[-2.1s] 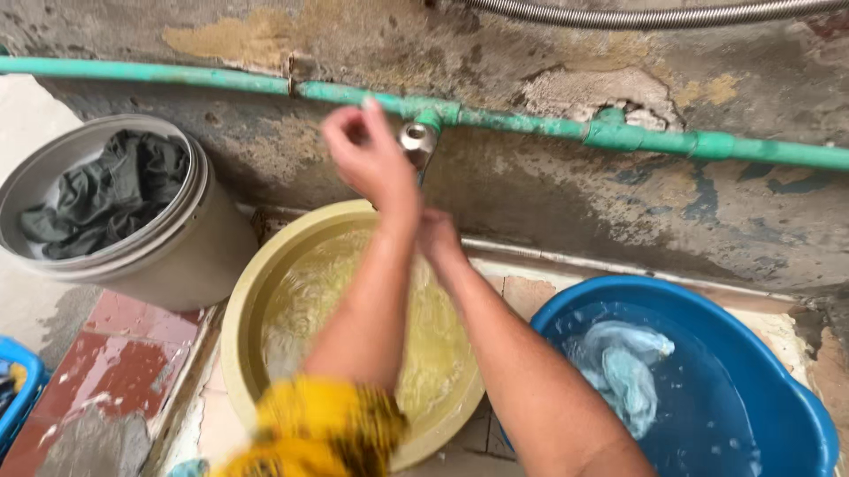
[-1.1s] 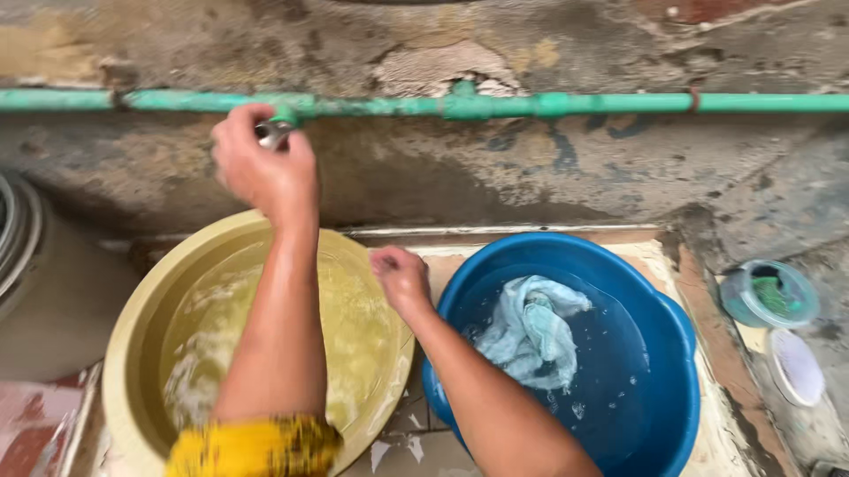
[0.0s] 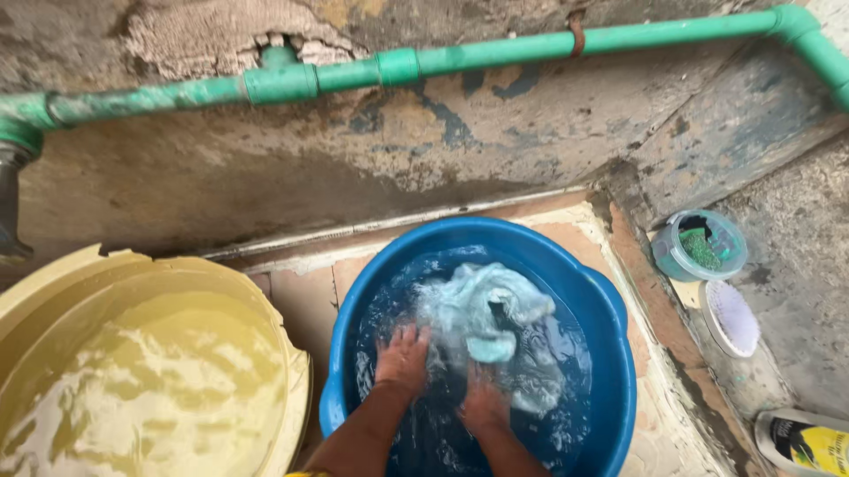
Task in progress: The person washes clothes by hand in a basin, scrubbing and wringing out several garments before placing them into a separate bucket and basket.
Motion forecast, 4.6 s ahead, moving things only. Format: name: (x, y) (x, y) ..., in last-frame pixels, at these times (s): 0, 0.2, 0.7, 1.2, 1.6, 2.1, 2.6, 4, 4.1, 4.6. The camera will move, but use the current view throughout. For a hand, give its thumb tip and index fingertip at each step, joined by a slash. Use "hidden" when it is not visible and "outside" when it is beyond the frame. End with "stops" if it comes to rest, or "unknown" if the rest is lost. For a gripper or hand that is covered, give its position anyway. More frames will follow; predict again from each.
pale blue garment: (488, 322) (478, 321) (460, 362) (467, 391) (496, 406) (816, 425) (454, 335) (461, 342) (457, 335) (460, 352)
left hand: (414, 343)/(417, 323) (406, 364)/(407, 351) (451, 285)/(453, 271) (504, 277)/(493, 252) (434, 265)/(422, 246) (688, 67)/(593, 16) (422, 393)/(425, 379) (427, 400)/(439, 373) (421, 405)/(435, 376) (481, 290)/(473, 275)
right hand: (464, 394)/(475, 360) (469, 406)/(473, 383) (525, 289)/(517, 269) (512, 267)/(515, 259) (550, 237)/(549, 223) outside (453, 414)/(447, 369) (478, 392)/(467, 368) (473, 396)/(457, 367) (487, 317)/(502, 278)

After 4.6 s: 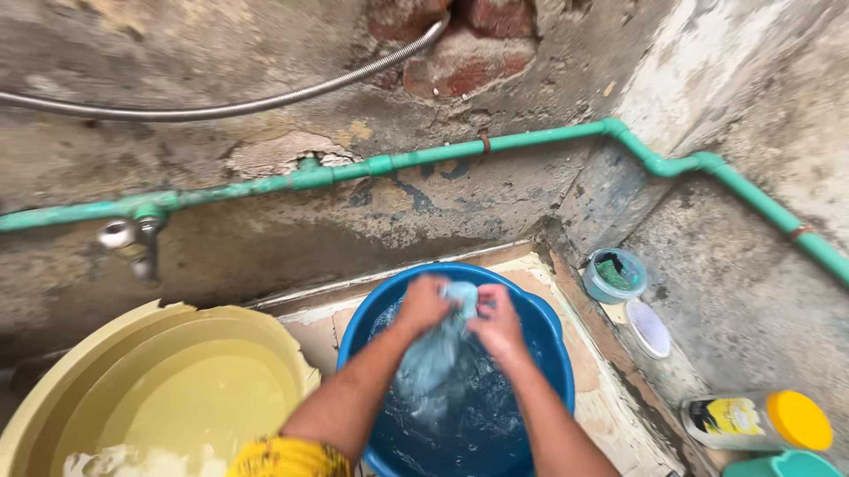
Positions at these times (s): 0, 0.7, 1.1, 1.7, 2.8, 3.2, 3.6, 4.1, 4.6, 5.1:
pale blue garment: (440, 338) (437, 258) (436, 281) (445, 285) (458, 300) (426, 276) (497, 339) (449, 373) (209, 407) (182, 446)
left hand: (459, 306)/(453, 296) (372, 188)/(373, 173) (462, 342)/(427, 293) (414, 267)/(430, 258) (476, 318)/(467, 302) (406, 260)/(402, 253) (507, 372)/(523, 353) (470, 417)/(477, 409) (142, 369)/(129, 403) outside
right hand: (465, 326)/(474, 296) (468, 272)/(473, 248) (458, 282)/(456, 251) (506, 280)/(467, 276) (423, 287)/(407, 295) (472, 267)/(452, 261) (446, 291)/(450, 295) (413, 356)/(416, 357) (288, 337)/(278, 337) (244, 456)/(223, 458)

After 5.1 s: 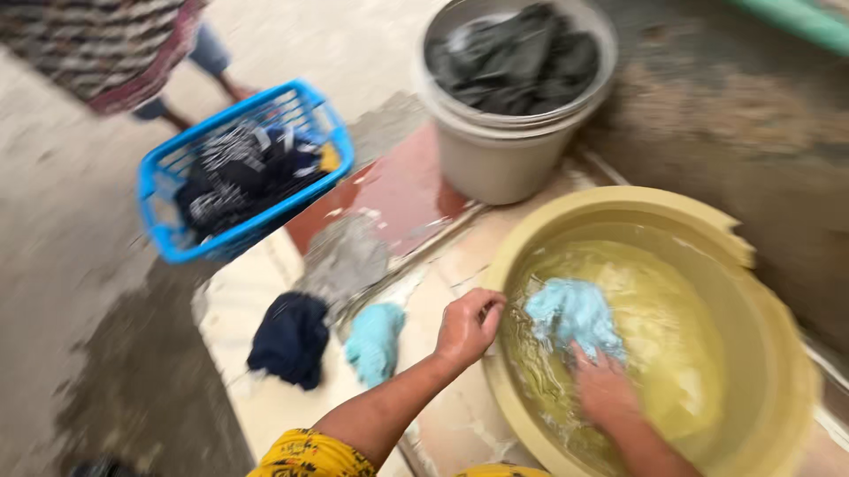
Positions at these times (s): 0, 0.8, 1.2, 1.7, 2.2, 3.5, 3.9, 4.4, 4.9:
pale blue garment: (574, 319) (630, 332) stops
dark navy garment: (291, 339) (291, 339) (355, 318) outside outside outside outside outside outside
turquoise garment: (374, 341) (415, 315) (395, 278) outside outside outside outside outside outside
left hand: (495, 310)/(498, 304) (375, 305)/(373, 297) (350, 301)/(345, 278) outside outside outside unknown
right hand: (587, 381)/(571, 356) (406, 317)/(394, 288) (406, 288)/(402, 258) outside outside outside unknown

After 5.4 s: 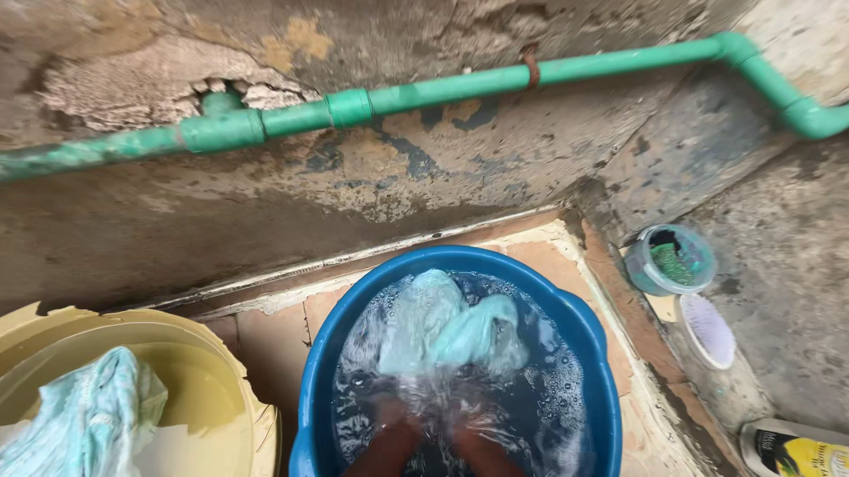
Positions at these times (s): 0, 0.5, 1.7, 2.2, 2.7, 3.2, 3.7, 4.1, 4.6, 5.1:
dark navy garment: (435, 427) (442, 403) (421, 425) (430, 416) (498, 464) (566, 336) (473, 356) (489, 371) (545, 346) (499, 351)
left hand: (423, 428)/(424, 401) (434, 374)/(426, 359) (413, 449)/(412, 424) (420, 376)/(423, 371) (513, 391)/(515, 297) (562, 293)/(550, 225) (398, 316)/(456, 340) (424, 284)/(457, 287) (571, 368)/(536, 344) (498, 292)/(479, 289)
right hand: (459, 428)/(447, 403) (457, 420)/(450, 390) (439, 428)/(443, 399) (444, 439)/(443, 405) (514, 347)/(532, 304) (489, 360)/(509, 290) (505, 333)/(525, 325) (509, 386)/(530, 337) (554, 273)/(518, 272) (520, 269)/(468, 284)

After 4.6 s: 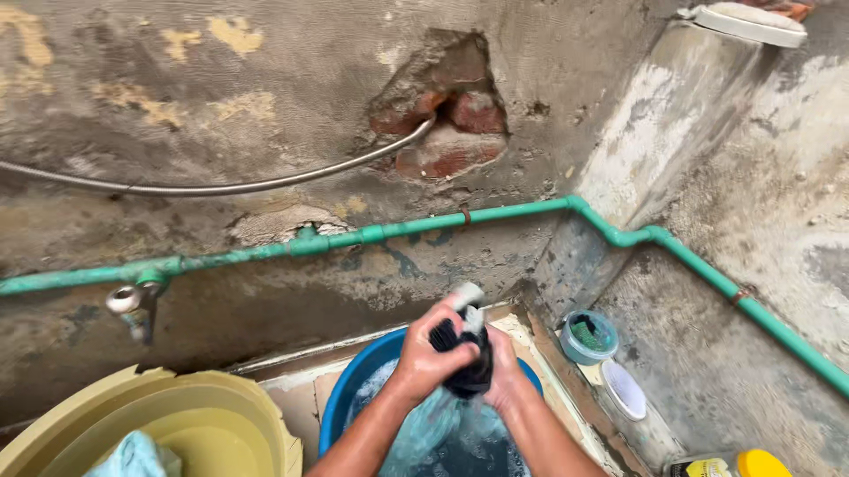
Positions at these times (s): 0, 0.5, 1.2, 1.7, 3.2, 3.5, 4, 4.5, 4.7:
dark navy garment: (463, 351) (445, 365) (452, 403) (421, 426) (180, 457) stops
turquoise garment: (435, 424) (435, 424) (435, 424) (435, 424) (426, 444) (428, 460) (465, 387) (471, 300) (439, 382)
left hand: (466, 349)/(449, 337) (443, 330)/(433, 329) outside/(495, 469) outside (343, 476)/(278, 456) (359, 470)/(323, 422) (432, 318)/(439, 302) (425, 241)/(447, 213) (411, 357)/(419, 344)
right hand: (481, 326)/(461, 327) (459, 322)/(430, 333) (430, 403)/(428, 397) (404, 414)/(405, 418) outside outside/(430, 472) (508, 346)/(524, 316) (572, 234)/(549, 224) (482, 361)/(468, 355)

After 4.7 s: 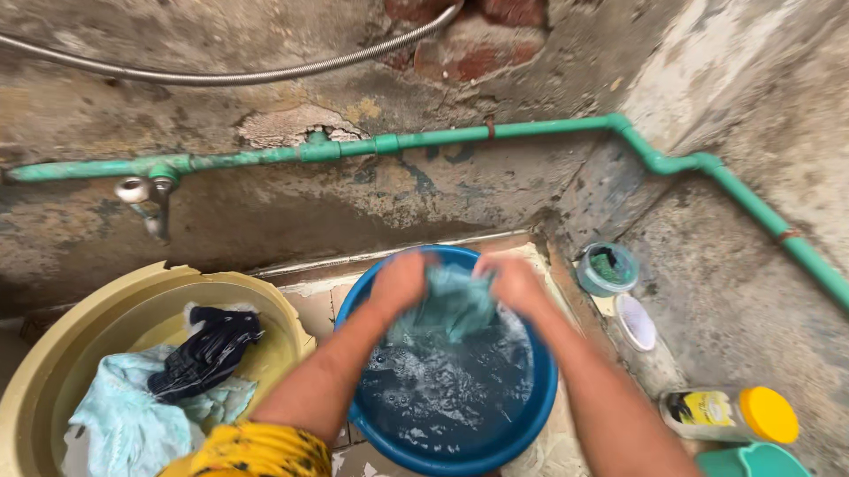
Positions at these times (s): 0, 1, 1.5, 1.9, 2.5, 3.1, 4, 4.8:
turquoise garment: (448, 305) (421, 344) (471, 273) (458, 292) (433, 323) (458, 301) (433, 284) (440, 254)
left hand: (421, 278)/(430, 267) (401, 391)/(399, 387) (456, 133)/(459, 130) (476, 240)/(475, 221) (415, 377)/(416, 365) (483, 262)/(483, 247) (466, 334)/(438, 276) (418, 240)/(428, 229)
right hand: (495, 285)/(480, 278) (433, 398)/(438, 397) (561, 187)/(557, 180) (503, 241)/(501, 223) (455, 365)/(448, 344) (437, 330)/(458, 295) (427, 260)/(426, 233) (500, 237)/(448, 238)

